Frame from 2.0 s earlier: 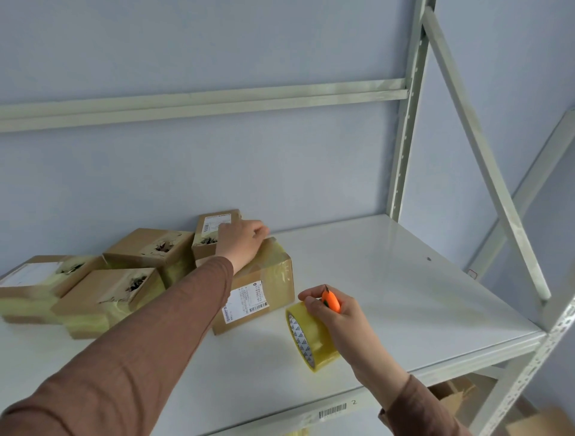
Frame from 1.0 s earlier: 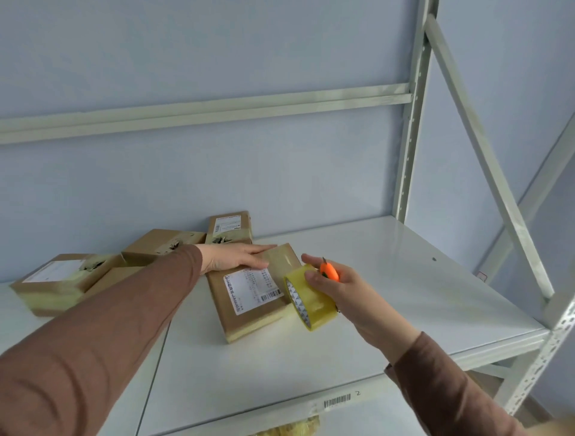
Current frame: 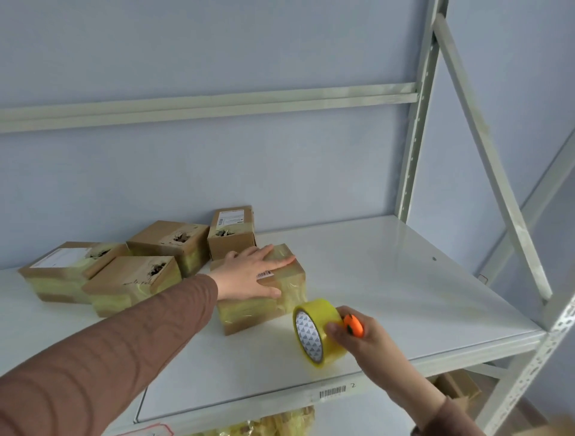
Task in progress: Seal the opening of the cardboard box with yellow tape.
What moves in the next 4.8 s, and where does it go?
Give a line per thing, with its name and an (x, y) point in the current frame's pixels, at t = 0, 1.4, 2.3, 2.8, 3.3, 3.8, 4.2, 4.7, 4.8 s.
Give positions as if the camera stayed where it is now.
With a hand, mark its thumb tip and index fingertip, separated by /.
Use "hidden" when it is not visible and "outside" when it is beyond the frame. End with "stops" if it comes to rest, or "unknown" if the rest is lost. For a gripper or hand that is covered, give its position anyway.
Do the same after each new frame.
taped cardboard box with white label: (261, 291) (251, 282) (257, 285) (255, 280) (254, 274) stops
roll of yellow tape: (319, 333) (296, 296) (288, 253) (304, 323) (292, 328) (280, 334) (274, 338) (271, 334) (270, 335)
orange carrot-shaped cutter: (353, 325) (320, 321) (315, 259) (314, 293) (310, 301) (312, 272) (290, 286) (297, 257) (290, 268)
left hand: (282, 292)/(295, 255) (274, 283)/(288, 246) (273, 293)/(269, 239) (269, 277)/(289, 253) (269, 277)/(273, 289) (277, 299)/(287, 305) (284, 301)/(290, 310) (276, 298)/(286, 309) (278, 300)/(288, 314)
right hand: (325, 326)/(325, 331) (298, 322)/(296, 318) (291, 258)/(290, 265) (291, 291)/(303, 302) (283, 293)/(291, 311) (301, 278)/(309, 278) (287, 285)/(296, 281) (289, 263)/(292, 256) (281, 273)/(287, 266)

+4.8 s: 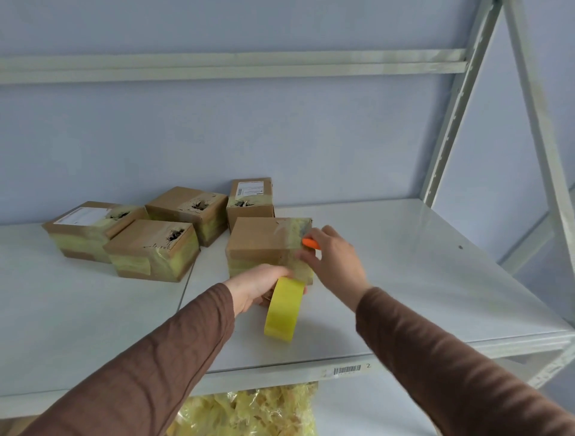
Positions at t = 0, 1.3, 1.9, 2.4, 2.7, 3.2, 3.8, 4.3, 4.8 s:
taped cardboard box with white label: (270, 249) (270, 249) (270, 249) (270, 249) (270, 249) (270, 251) (290, 268) (293, 281) (290, 286)
roll of yellow tape: (284, 308) (181, 346) (104, 337) (109, 319) stops
orange carrot-shaped cutter: (311, 244) (184, 287) (142, 295) (161, 310) stops
left hand: (295, 274)/(305, 290) (188, 308)/(158, 328) (145, 314)/(137, 292) (175, 303)/(140, 241) (240, 242)/(232, 212) (270, 228)/(268, 213) (244, 228)/(241, 239) (270, 254)/(255, 247) (263, 280)/(273, 248)
right hand: (300, 248)/(307, 241) (173, 289)/(184, 286) (144, 286)/(135, 295) (174, 285)/(184, 268) (288, 228)/(286, 217) (280, 231)/(286, 218) (337, 216)/(332, 220) (315, 251)/(317, 240) (313, 291)/(324, 271)

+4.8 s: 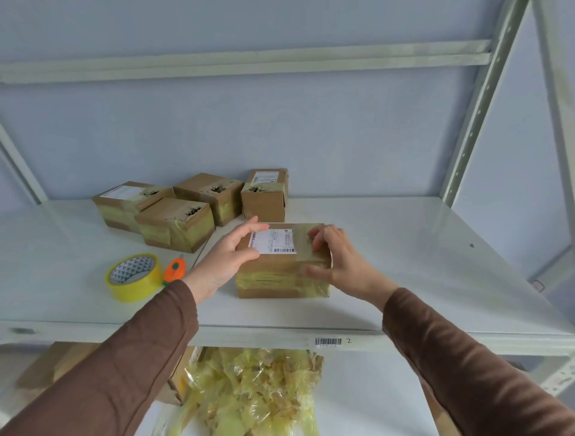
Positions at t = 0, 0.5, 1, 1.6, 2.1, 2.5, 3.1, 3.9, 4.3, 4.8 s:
taped cardboard box with white label: (283, 261) (284, 260) (281, 253) (280, 246) (263, 241) stops
roll of yellow tape: (134, 277) (134, 277) (134, 277) (134, 277) (134, 277) (140, 285) (196, 270) (238, 260) (271, 253) (273, 306)
orange carrot-shaped cutter: (174, 271) (174, 271) (174, 271) (174, 271) (174, 271) (174, 269) (230, 227) (299, 226) (293, 251) (310, 273)
left hand: (259, 253)/(270, 225) (264, 218)/(248, 208) (256, 233)/(246, 212) (271, 232)/(260, 226) (192, 253)/(186, 224) (170, 276)/(167, 265) (229, 240)/(218, 248) (249, 219)/(247, 224) (275, 202)/(272, 205) (269, 168)/(268, 171)
right hand: (302, 266)/(315, 249) (313, 218)/(320, 209) (314, 229)/(324, 211) (303, 197)/(335, 196) (205, 234)/(208, 219) (171, 271)/(199, 244) (227, 209)/(234, 232) (289, 214)/(289, 197) (278, 244)/(278, 206) (284, 262)/(277, 263)

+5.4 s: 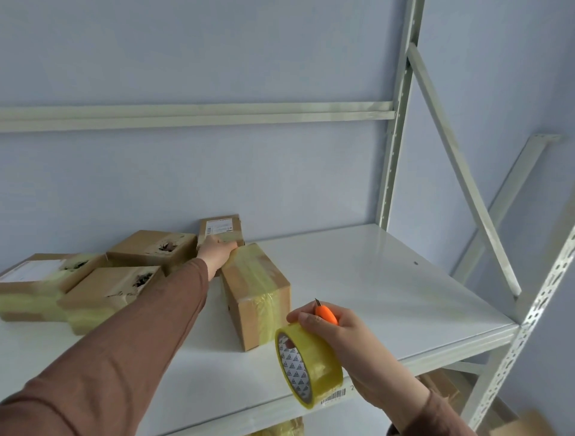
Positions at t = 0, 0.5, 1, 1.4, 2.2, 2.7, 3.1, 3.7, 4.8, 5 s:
taped cardboard box with white label: (256, 295) (256, 295) (254, 291) (243, 280) (239, 274) (230, 274) (232, 289) (237, 294) (238, 280) (238, 280)
roll of yellow tape: (308, 364) (304, 366) (297, 348) (257, 234) (278, 335) (269, 289) (253, 263) (241, 249) (254, 362) (254, 364)
orange carrot-shaped cutter: (325, 316) (321, 323) (312, 317) (295, 222) (296, 312) (298, 278) (285, 281) (268, 258) (301, 305) (291, 280)
left hand: (237, 244)/(231, 248) (242, 227)/(237, 235) (254, 295)/(252, 263) (221, 236)/(232, 229) (239, 258)/(246, 225) (218, 240)/(222, 221) (228, 273)/(235, 239) (238, 291)/(245, 255) (266, 315)/(271, 323) (273, 317)/(274, 323)
right hand: (299, 315)/(291, 321) (296, 320)/(288, 326) (289, 312)/(279, 313) (272, 217)/(271, 204) (271, 309)/(282, 320) (276, 269)/(270, 285) (260, 280)/(263, 285) (245, 260)/(249, 268) (278, 306)/(297, 299) (284, 286)/(289, 283)

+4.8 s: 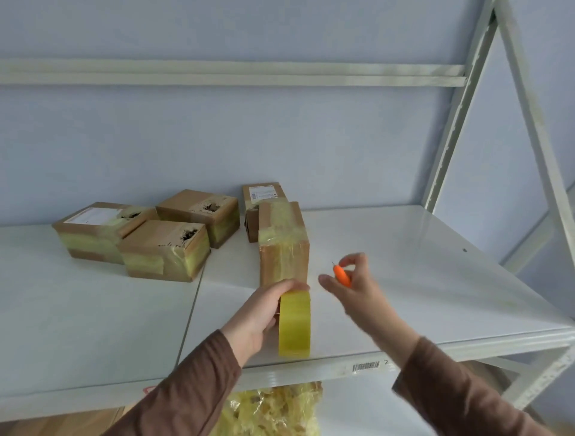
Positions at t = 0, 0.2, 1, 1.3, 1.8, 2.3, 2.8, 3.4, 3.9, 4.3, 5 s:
taped cardboard box with white label: (283, 243) (283, 243) (283, 243) (283, 243) (283, 243) (283, 243) (283, 243) (272, 283) (283, 282) stops
roll of yellow tape: (294, 324) (294, 325) (292, 326) (270, 342) (216, 349) (145, 354) (107, 327) stops
orange carrot-shaped cutter: (342, 276) (335, 250) (306, 240) (302, 252) (267, 258) (189, 291) (163, 323) stops
left hand: (306, 281)/(309, 291) (313, 285)/(312, 290) (299, 285)/(313, 300) (283, 299)/(298, 317) (236, 294)/(254, 308) (184, 307)/(172, 328) (166, 319)/(154, 258) (242, 238)/(250, 221) (266, 240)/(238, 224) (268, 250)/(255, 238) (264, 258)/(260, 253)
right hand: (318, 274)/(338, 270) (326, 256)/(332, 253) (295, 245)/(295, 235) (294, 267)/(296, 246) (260, 253)/(254, 255) (174, 297)/(183, 298) (175, 298)/(192, 280) (308, 276)/(288, 249) (300, 245)/(322, 226) (296, 250)/(306, 235) (303, 258)/(305, 249)

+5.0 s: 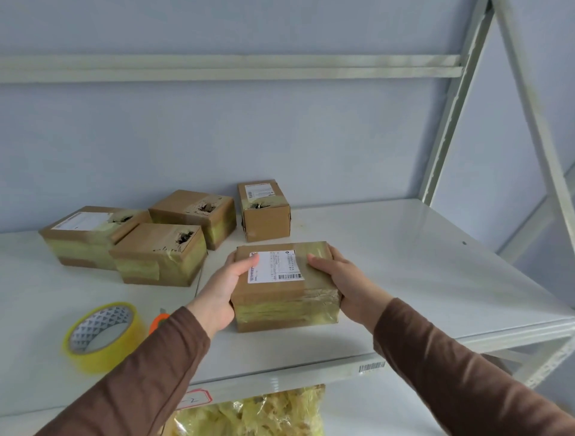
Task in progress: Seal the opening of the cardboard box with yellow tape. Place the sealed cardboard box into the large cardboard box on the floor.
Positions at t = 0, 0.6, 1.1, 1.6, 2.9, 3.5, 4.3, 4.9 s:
taped cardboard box with white label: (286, 286) (292, 285) (292, 284) (316, 281) outside outside outside outside
left hand: (264, 259)/(260, 254) (259, 272)/(262, 241) (273, 253)/(263, 250) (313, 280)/(285, 268) outside outside outside outside
right hand: (305, 258)/(305, 248) (326, 262)/(327, 257) (313, 251)/(317, 241) (306, 222)/(331, 208) outside outside outside outside

